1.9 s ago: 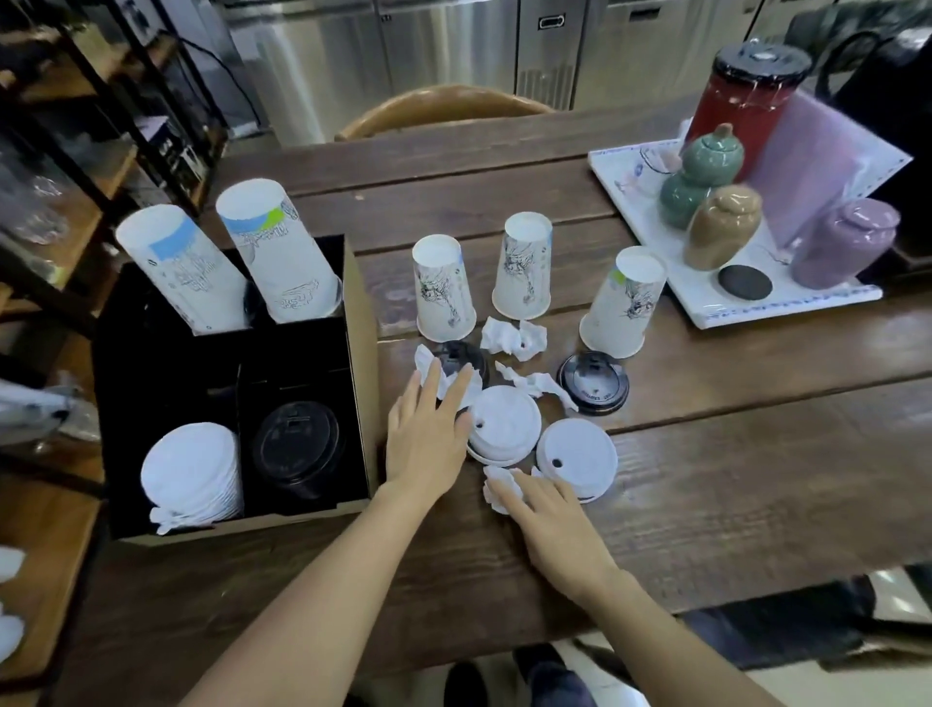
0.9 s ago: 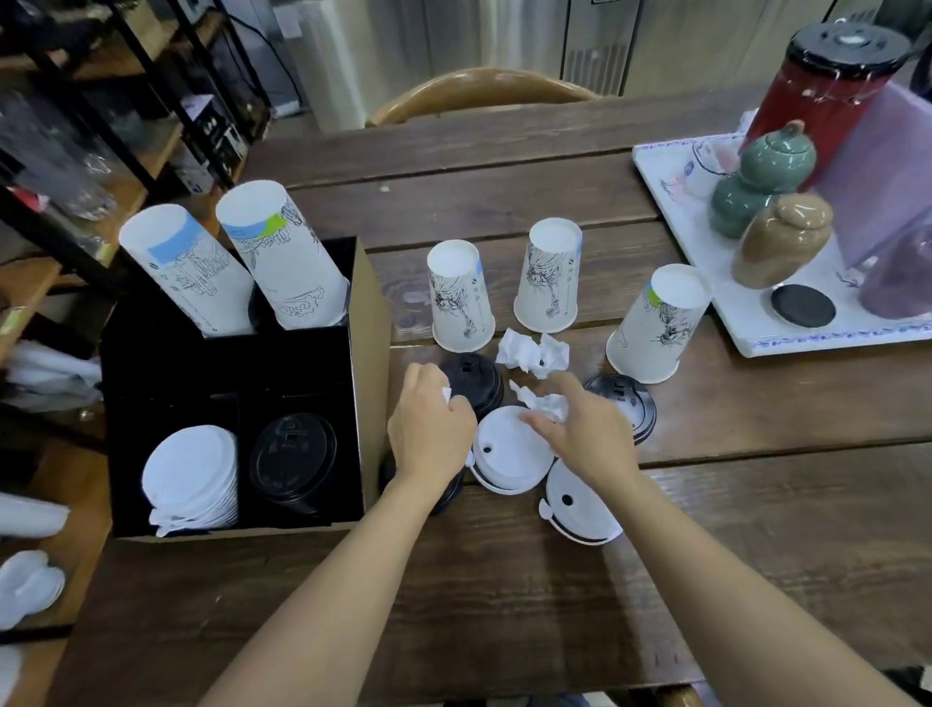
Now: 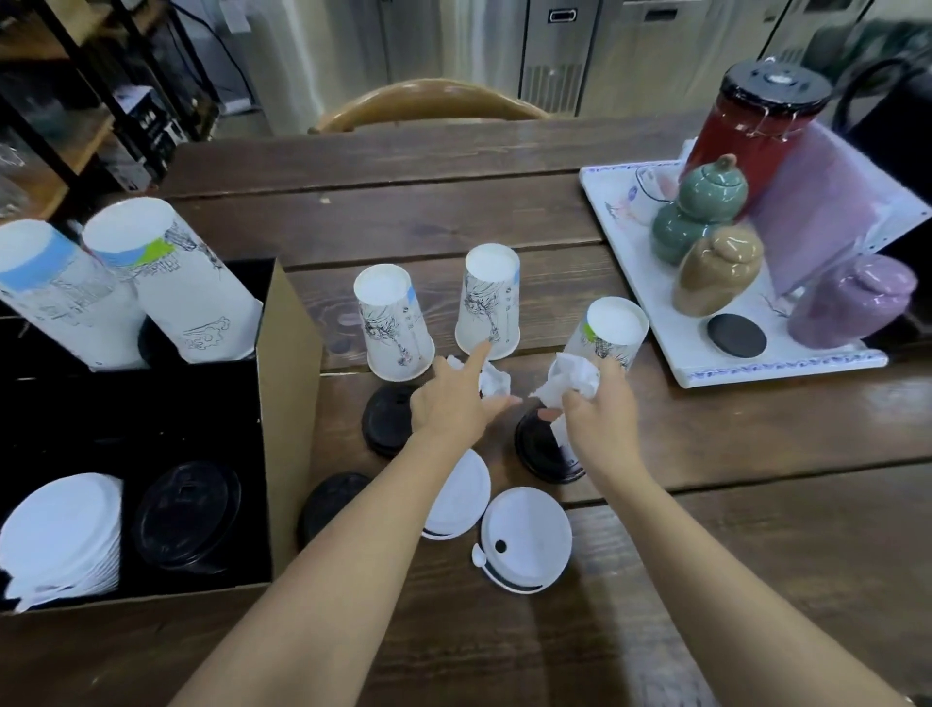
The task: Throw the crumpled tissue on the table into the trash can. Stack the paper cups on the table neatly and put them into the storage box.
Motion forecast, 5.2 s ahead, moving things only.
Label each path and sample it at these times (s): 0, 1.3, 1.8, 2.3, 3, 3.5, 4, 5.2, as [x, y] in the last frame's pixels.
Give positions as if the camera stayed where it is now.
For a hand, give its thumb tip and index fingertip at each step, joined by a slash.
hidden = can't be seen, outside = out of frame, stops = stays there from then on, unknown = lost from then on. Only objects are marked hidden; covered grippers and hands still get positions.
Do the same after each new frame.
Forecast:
twisted white tissue: [568, 380] [171, 703] outside outside hidden hidden hidden hidden
crumpled white tissue: [491, 380] outside outside hidden hidden hidden hidden hidden
printed white paper cup: [392, 322] [392, 322] [392, 322] [392, 322] outside hidden hidden hidden
left hand: [518, 392]/[485, 342] outside outside outside outside outside outside [301, 296]/[248, 228]
right hand: [579, 391]/[570, 372] [107, 677]/[71, 682] outside outside outside outside outside [342, 301]/[362, 191]

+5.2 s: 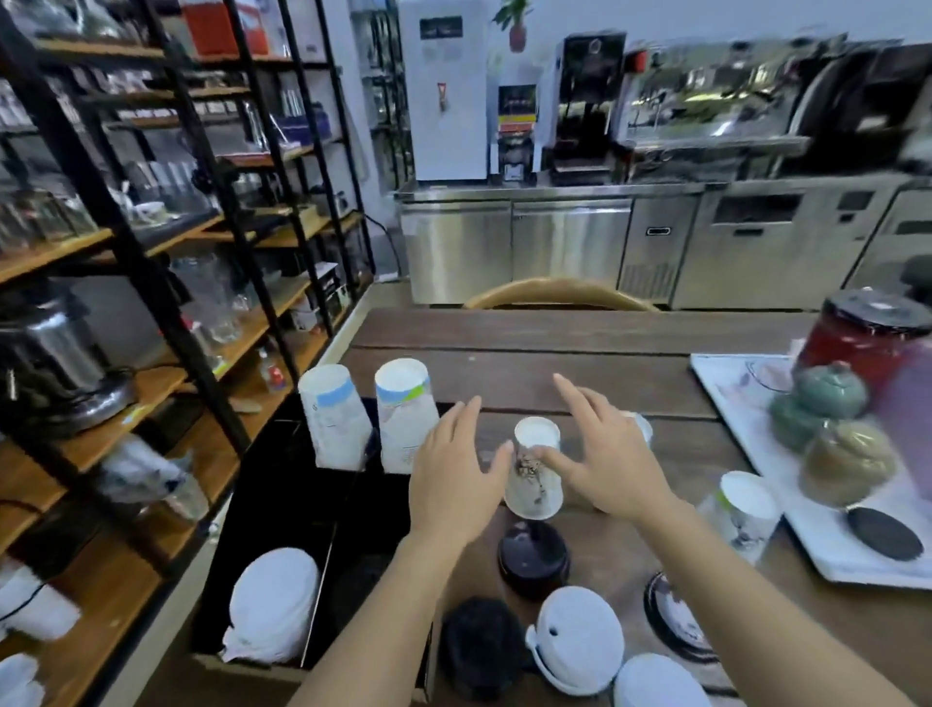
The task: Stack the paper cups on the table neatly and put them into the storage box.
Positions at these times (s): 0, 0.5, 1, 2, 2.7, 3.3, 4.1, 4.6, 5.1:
printed white paper cup: hidden [535, 467] [534, 467] [641, 414] [619, 450] [721, 380] [758, 520] [742, 535] [691, 431]
printed paper cup with green patch: [740, 519] [740, 519] [740, 519] [740, 519] [740, 519] [740, 519] [740, 519] [730, 576] [684, 493]
left hand: [507, 436]/[475, 385] [521, 464]/[522, 417] [533, 452]/[524, 433] [629, 375]/[632, 365] [620, 424]/[608, 432] [725, 340]/[725, 296] [742, 519]/[770, 476] [704, 524]/[720, 523] [660, 433]/[678, 438]
right hand: [533, 443]/[554, 370] [523, 469]/[539, 414] [526, 456]/[547, 446] [626, 399]/[655, 382] [604, 445]/[635, 424] [701, 367]/[747, 331] [756, 534]/[752, 471] [781, 516]/[754, 514] [741, 415]/[701, 433]

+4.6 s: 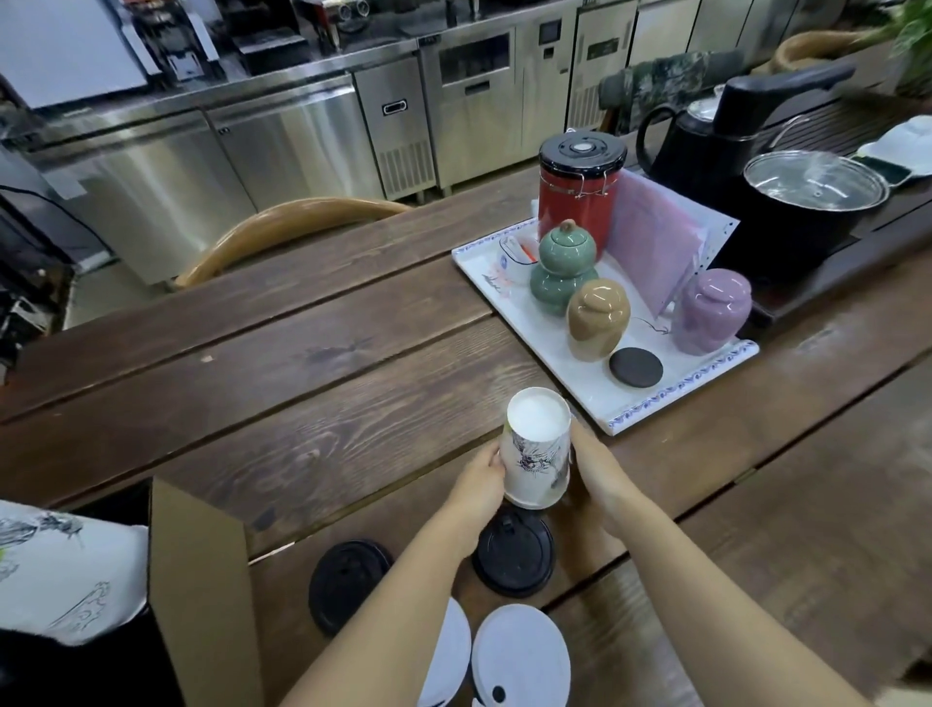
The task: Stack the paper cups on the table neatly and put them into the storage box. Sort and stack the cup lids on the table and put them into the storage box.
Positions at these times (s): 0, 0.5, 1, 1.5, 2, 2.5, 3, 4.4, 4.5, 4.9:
printed white paper cup: [536, 445] [454, 371] [46, 282] outside outside outside stops
printed paper cup with green patch: [534, 501] [464, 457] [95, 455] outside hidden hidden hidden hidden hidden hidden
black cup lid: [349, 583] [349, 583] [349, 583] [349, 583] [349, 583] [349, 583] [346, 592] [507, 531] [510, 539] [510, 547]
black cup lid: [513, 551] [513, 551] [513, 551] [513, 551] [513, 551] [513, 551] [513, 551] [513, 551] [513, 551] [515, 589]
left hand: [502, 452]/[517, 437] [419, 395]/[441, 389] outside outside outside [157, 590]/[141, 525] [339, 623]/[275, 579] [486, 537]/[472, 520] [487, 544]/[474, 529] [501, 564]/[481, 534]
right hand: [559, 413]/[539, 419] [488, 339]/[466, 365] [109, 254]/[64, 292] outside outside [228, 512]/[276, 470] [341, 621]/[362, 559] [525, 521]/[527, 495] [526, 527]/[532, 498] [519, 548]/[519, 531]

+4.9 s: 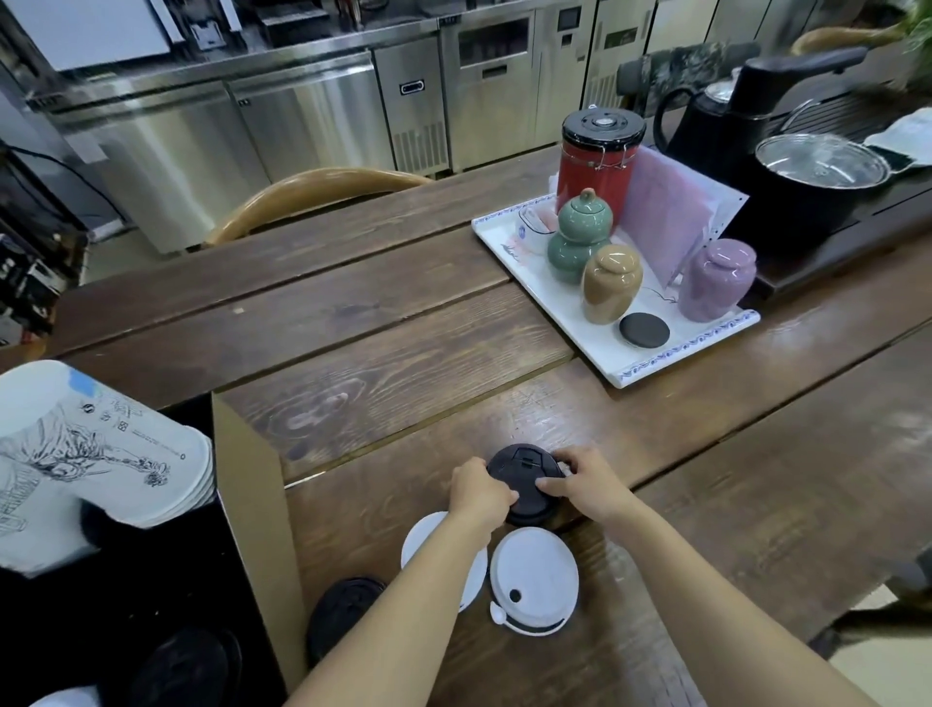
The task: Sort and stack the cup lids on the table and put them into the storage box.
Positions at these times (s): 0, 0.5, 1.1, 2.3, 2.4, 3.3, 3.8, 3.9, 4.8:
black cup lid: [524, 480] [476, 448] [425, 486] [415, 538] [419, 541] [400, 522] [213, 564] [176, 604] [151, 701]
black cup lid: [529, 515] [479, 487] [423, 537] hidden hidden hidden hidden hidden hidden
black cup lid: [341, 615] [361, 622] [386, 630] [427, 591] [428, 588] [409, 567] [227, 630] [194, 671] hidden
left hand: [516, 493]/[497, 470] [463, 455]/[444, 436] [369, 647]/[371, 531] [397, 540]/[393, 542] [402, 544]/[398, 542] [386, 518]/[373, 519] [178, 561]/[198, 561] [138, 605]/[166, 594] outside/[130, 701]
right hand: [533, 479]/[533, 466] [494, 449]/[490, 416] [444, 483]/[432, 446] [430, 518]/[426, 500] [431, 523]/[428, 502] [407, 505]/[418, 486] [229, 518]/[247, 514] [191, 554]/[229, 544] [164, 666]/[212, 626]

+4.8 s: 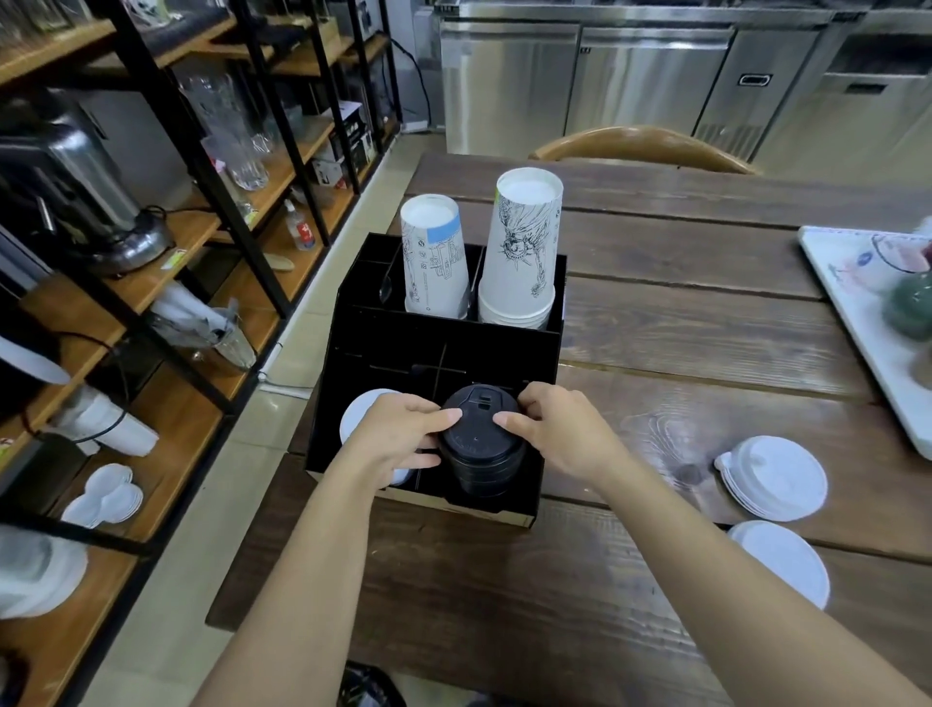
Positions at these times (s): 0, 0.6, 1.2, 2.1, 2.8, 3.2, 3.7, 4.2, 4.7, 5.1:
white cup lid: [775, 477] [775, 477] [775, 477] [775, 477] [772, 508] [766, 479] [757, 433] [523, 405] [370, 414] [355, 425]
white cup lid: [783, 563] [783, 563] [803, 577] [832, 462] [796, 470] [800, 478] [787, 389] [529, 354] [348, 373] [330, 381]
left hand: [459, 413]/[456, 419] [646, 397]/[635, 378] [782, 579]/[732, 568] [790, 468]/[772, 450] [776, 482]/[709, 448] [761, 481]/[738, 470] [756, 388]/[706, 353] [497, 327]/[505, 339] [355, 398]/[349, 389] [323, 370]/[343, 384]
right hand: [495, 410]/[513, 409] [672, 403]/[674, 401] [802, 575]/[817, 565] [842, 445]/[832, 443] [796, 460]/[785, 445] [782, 452]/[805, 470] [800, 384]/[772, 391] [554, 360]/[558, 356] [390, 350]/[409, 328] [362, 346]/[367, 327]

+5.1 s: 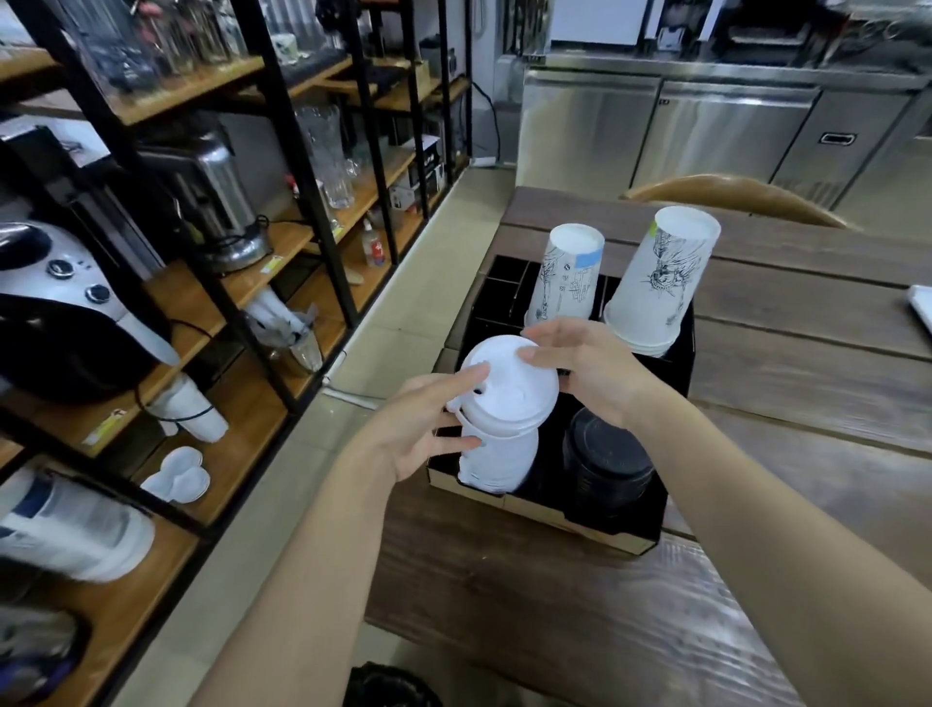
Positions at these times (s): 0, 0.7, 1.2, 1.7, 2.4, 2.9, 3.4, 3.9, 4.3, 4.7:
white cup lid: [507, 382] [502, 404] [506, 415] [505, 419] [517, 420] stops
left hand: [493, 372]/[493, 389] [485, 405]/[483, 422] [483, 416]/[479, 431] [479, 423]/[479, 431] [526, 319]/[524, 310] [707, 298]/[656, 222] [697, 311]/[660, 230] [541, 223]/[548, 229] [547, 195]/[586, 221] [564, 221]/[570, 247]
right hand: [518, 354]/[518, 338] [507, 378]/[507, 381] [512, 387]/[501, 383] [499, 393]/[490, 388] [574, 299]/[566, 299] [655, 340]/[725, 271] [637, 327]/[683, 249] [596, 323]/[597, 270] [534, 325]/[574, 260] [528, 316]/[582, 251]

